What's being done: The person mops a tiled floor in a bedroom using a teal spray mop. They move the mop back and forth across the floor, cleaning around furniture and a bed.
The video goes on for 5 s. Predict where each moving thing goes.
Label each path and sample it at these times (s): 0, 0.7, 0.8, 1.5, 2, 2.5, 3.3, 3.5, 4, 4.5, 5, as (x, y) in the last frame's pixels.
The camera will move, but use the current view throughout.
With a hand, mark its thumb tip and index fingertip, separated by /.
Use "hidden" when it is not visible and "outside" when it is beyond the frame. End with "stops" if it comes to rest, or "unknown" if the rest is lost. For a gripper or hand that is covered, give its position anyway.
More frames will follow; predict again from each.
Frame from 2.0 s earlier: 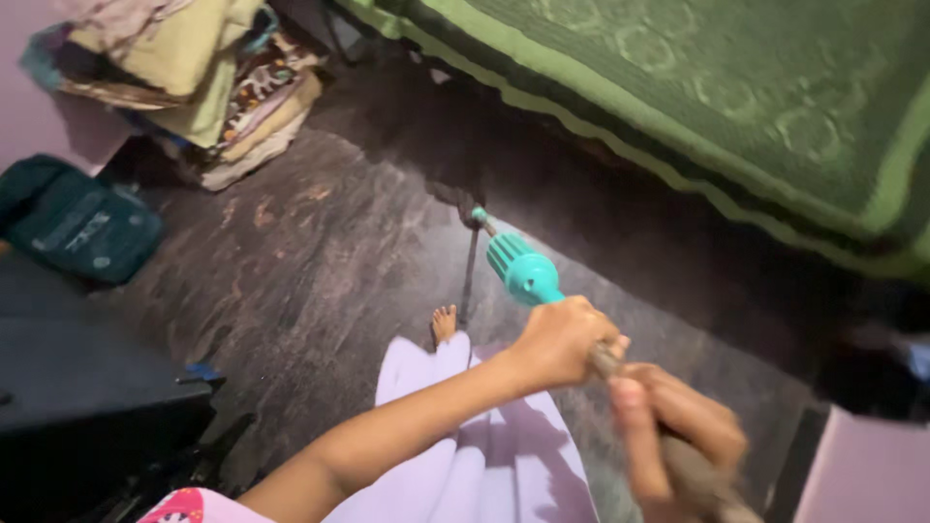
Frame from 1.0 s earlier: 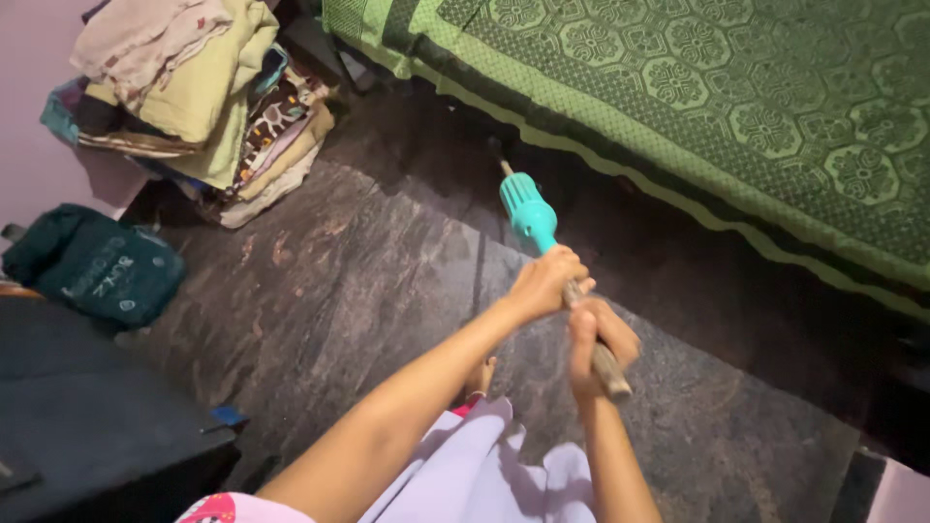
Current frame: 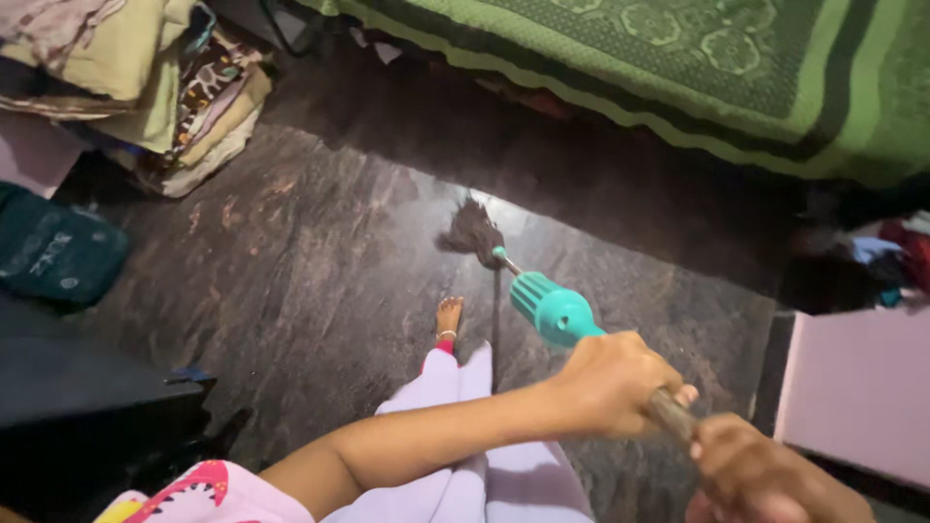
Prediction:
teal string mop with wooden handle: (564, 317) (541, 222) (531, 193) (494, 126) (546, 307) (549, 254) (508, 131) (492, 152) (471, 272) (495, 289) (502, 280)
left hand: (685, 409)/(660, 401) (628, 311)/(600, 314) (609, 273)/(585, 280) (541, 200)/(527, 202) (638, 407)/(603, 395) (606, 344)/(585, 339) (542, 213)/(532, 211) (526, 239)/(517, 238) (539, 369)/(521, 364) (571, 381)/(547, 372) (584, 362)/(558, 361)
right hand: (729, 454)/(729, 490) (637, 372)/(626, 381) (604, 307)/(593, 326) (497, 186)/(495, 208) (619, 478)/(639, 501) (580, 429)/(585, 445) (486, 196)/(483, 222) (460, 235)/(456, 257) (469, 408)/(454, 441) (520, 428)/(490, 470) (547, 399)/(528, 438)

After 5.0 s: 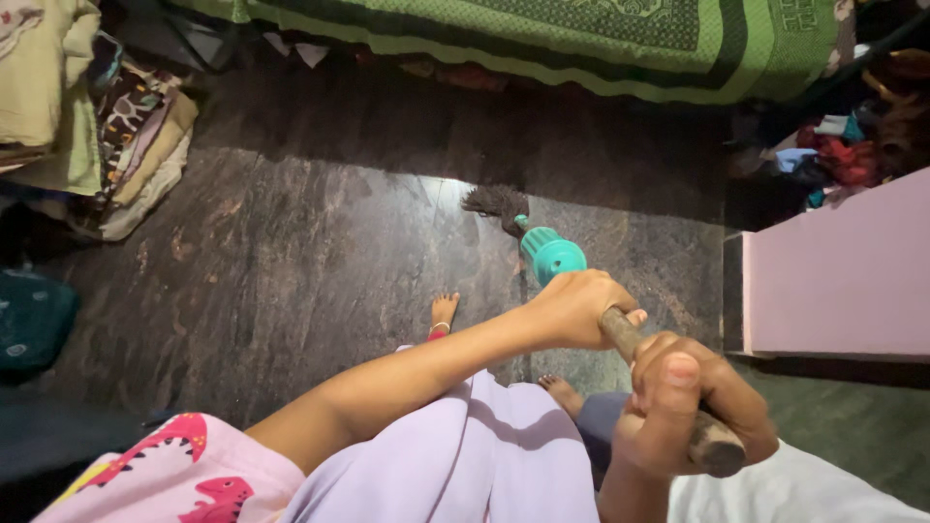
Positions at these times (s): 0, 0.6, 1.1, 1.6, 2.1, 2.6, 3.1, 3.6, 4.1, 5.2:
teal string mop with wooden handle: (559, 261) (555, 263) (542, 267) (546, 268) (542, 272) (543, 262) (554, 262) (555, 264) (549, 265) (547, 258)
left hand: (645, 320)/(616, 326) (638, 329)/(607, 333) (618, 332)/(597, 335) (621, 329)/(601, 333) (617, 327)/(595, 333) (622, 319)/(597, 326) (632, 315)/(605, 324) (634, 320)/(612, 324) (631, 317)/(609, 324) (633, 310)/(611, 315)
right hand: (684, 359)/(667, 401) (656, 379)/(651, 389) (612, 378)/(612, 387) (623, 354)/(601, 395) (617, 359)/(604, 395) (616, 348)/(604, 383) (638, 345)/(624, 379) (651, 350)/(639, 389) (651, 350)/(644, 397) (652, 341)/(646, 388)

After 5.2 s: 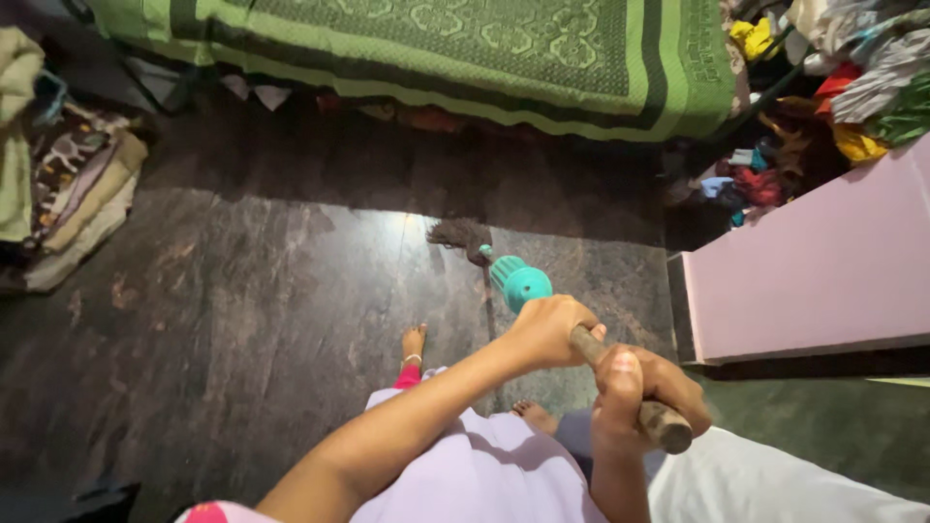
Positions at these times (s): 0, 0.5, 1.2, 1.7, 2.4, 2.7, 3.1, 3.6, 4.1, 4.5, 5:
teal string mop with wooden handle: (527, 288) (526, 288) (539, 308) (513, 338) (451, 253) (517, 295) (509, 303) (497, 311) (500, 304) (499, 294) (490, 309)
left hand: (602, 334)/(583, 341) (607, 336)/(583, 344) (602, 390)/(586, 374) (591, 410)/(582, 400) (499, 304)/(484, 295) (592, 339)/(570, 343) (573, 346)/(549, 354) (562, 351)/(537, 357) (565, 343)/(540, 350) (563, 336)/(540, 344) (553, 348)/(531, 353)
right hand: (628, 354)/(626, 397) (648, 373)/(641, 392) (677, 443)/(648, 469) (704, 511)/(664, 512) (504, 318)/(509, 341) (623, 377)/(627, 409) (577, 396)/(594, 430) (564, 392)/(582, 434) (567, 381)/(575, 418) (566, 367)/(579, 408) (559, 385)/(562, 425)

